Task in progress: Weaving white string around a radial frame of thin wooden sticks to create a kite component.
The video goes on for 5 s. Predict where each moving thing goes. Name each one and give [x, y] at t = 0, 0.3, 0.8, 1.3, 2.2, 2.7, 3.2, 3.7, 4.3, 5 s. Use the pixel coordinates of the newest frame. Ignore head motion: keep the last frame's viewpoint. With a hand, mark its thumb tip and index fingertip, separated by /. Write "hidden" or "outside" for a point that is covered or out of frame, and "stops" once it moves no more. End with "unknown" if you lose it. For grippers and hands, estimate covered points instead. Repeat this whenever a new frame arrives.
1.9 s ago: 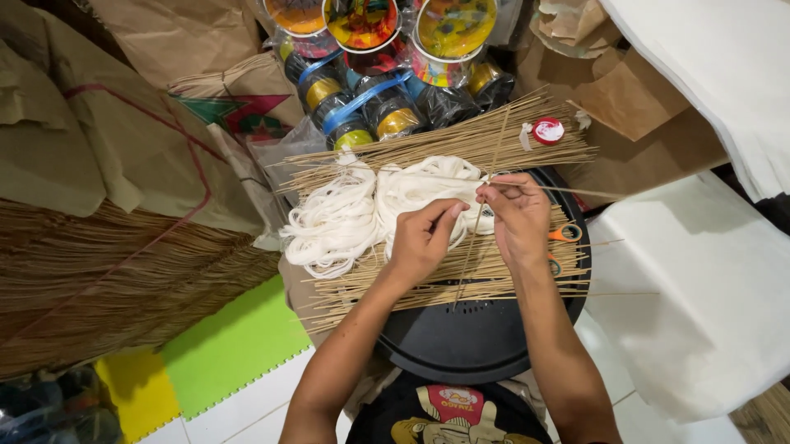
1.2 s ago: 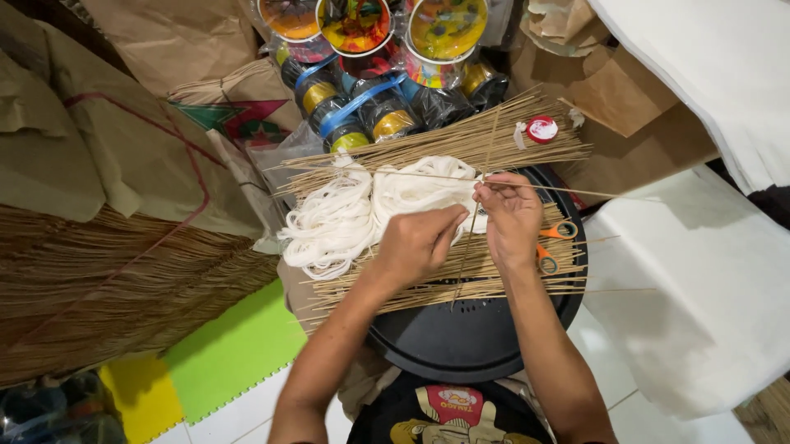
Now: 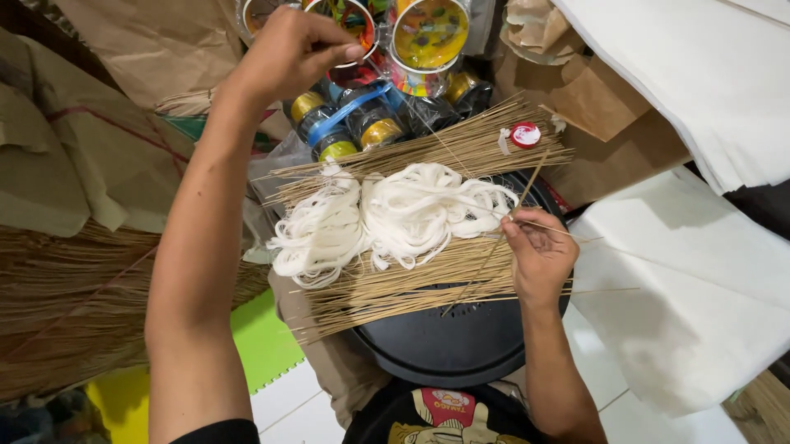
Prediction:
cross-shaped frame of thin wooden sticks: [511, 217] [503, 219] [493, 220] [474, 222] [515, 243] [522, 196] [507, 215] [514, 233] [515, 273] [515, 268]
strand of thin white string: [438, 138] [440, 132] [485, 216] [484, 209] [500, 224] [514, 225] [514, 189] [506, 185] stops
left hand: [355, 54]/[347, 52] [369, 41]/[366, 36] [483, 222]/[487, 220] [481, 209]/[474, 204] [481, 209]/[481, 206] [498, 252]/[504, 255] [502, 167]/[498, 169] [493, 139]/[483, 136] [477, 104]/[480, 102] [487, 101]/[484, 100]
right hand: [506, 229]/[519, 217] [502, 231]/[513, 216] [491, 230]/[503, 219] [470, 229]/[481, 215] [507, 252]/[524, 244] [517, 208]/[530, 199] [504, 227]/[512, 214] [510, 240]/[521, 228] [507, 284]/[522, 276] [509, 275]/[524, 269]

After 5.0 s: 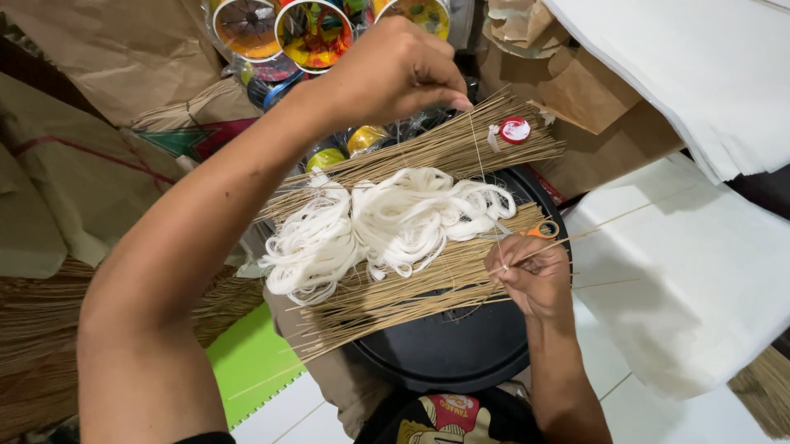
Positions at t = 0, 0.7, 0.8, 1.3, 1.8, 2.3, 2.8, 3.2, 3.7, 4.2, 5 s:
cross-shaped frame of thin wooden sticks: [506, 268] [553, 218] [551, 219] [525, 210] [531, 210] [484, 214] [523, 218] [484, 219] [466, 219] [471, 216] [445, 226]
strand of thin white string: [485, 185] [430, 133] [418, 128] [502, 210] [496, 209] [446, 195] [440, 185] [415, 176] [457, 222] [459, 218] [452, 218]
left hand: [463, 102]/[461, 101] [289, 55]/[286, 40] [247, 25]/[228, 18] [480, 212]/[461, 187] [457, 213]/[465, 205] [406, 173]/[412, 169] [351, 155]/[357, 149] [341, 128]/[347, 125] [453, 233]/[460, 215] [441, 217]/[432, 218] [458, 205]/[442, 203]
right hand: [500, 275]/[515, 268] [547, 230]/[562, 224] [546, 229]/[561, 224] [519, 216]/[533, 216] [526, 214]/[538, 213] [478, 220]/[488, 210] [516, 220]/[532, 220] [484, 228]/[493, 217] [462, 223]/[472, 217] [467, 221]/[475, 215] [441, 234]/[440, 222]

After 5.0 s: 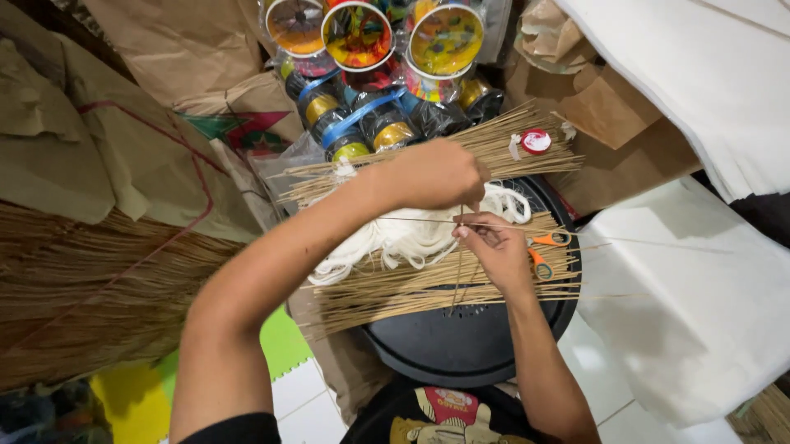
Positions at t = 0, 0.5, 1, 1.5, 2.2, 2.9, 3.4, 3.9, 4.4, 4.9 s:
cross-shaped frame of thin wooden sticks: [462, 223] [453, 247] [482, 248] [501, 242] [513, 205] [533, 215] [531, 219] [495, 215] [472, 251] [531, 228]
strand of thin white string: [470, 213] [470, 222] [471, 229] [480, 228] [489, 209] [490, 187] [487, 185] [486, 178] [492, 191] [496, 207]
left hand: [478, 202]/[462, 198] [484, 201]/[478, 192] [459, 211]/[453, 208] [457, 219]/[454, 218] [461, 215]/[463, 214] [443, 152]/[440, 149] [438, 147]/[435, 146] [472, 142]/[462, 141] [509, 132]/[500, 133] [460, 190]/[463, 188]
right hand: [457, 231]/[457, 219] [449, 255]/[450, 249] [480, 257]/[489, 248] [498, 250]/[509, 242] [509, 211]/[517, 210] [530, 215]/[539, 217] [532, 220]/[541, 216] [495, 219]/[501, 213] [470, 261]/[480, 254] [532, 236]/[534, 222]

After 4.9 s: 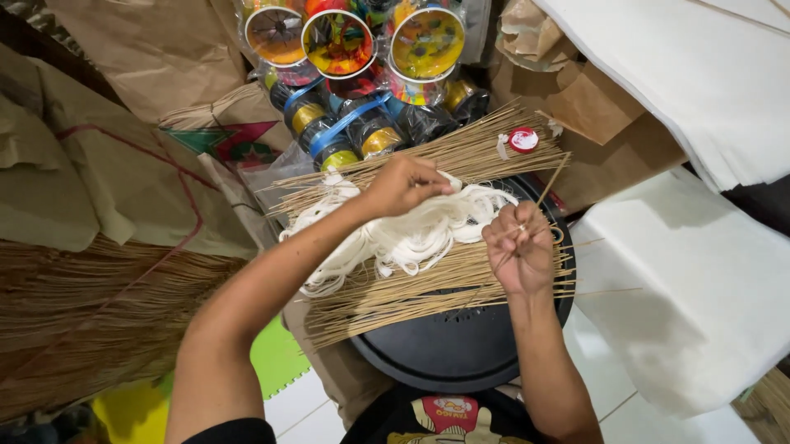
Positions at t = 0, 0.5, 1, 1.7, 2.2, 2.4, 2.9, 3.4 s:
cross-shaped frame of thin wooden sticks: [522, 228] [509, 208] [488, 202] [468, 202] [464, 199] [462, 197] [443, 206] [457, 196]
strand of thin white string: [486, 208] [478, 214] [473, 208] [460, 212] [458, 210] [456, 209] [442, 212] [446, 210]
left hand: [450, 193]/[452, 191] [443, 221]/[446, 222] [409, 201]/[407, 150] [461, 217]/[462, 205] [452, 221]/[453, 219] [449, 220]/[452, 218] [434, 216]/[437, 214] [433, 222]/[436, 220]
right hand: [523, 236]/[525, 222] [507, 217]/[515, 199] [489, 211]/[494, 189] [470, 209]/[475, 189] [462, 204]/[470, 188] [461, 202]/[468, 185] [441, 216]/[446, 207] [459, 205]/[459, 200]

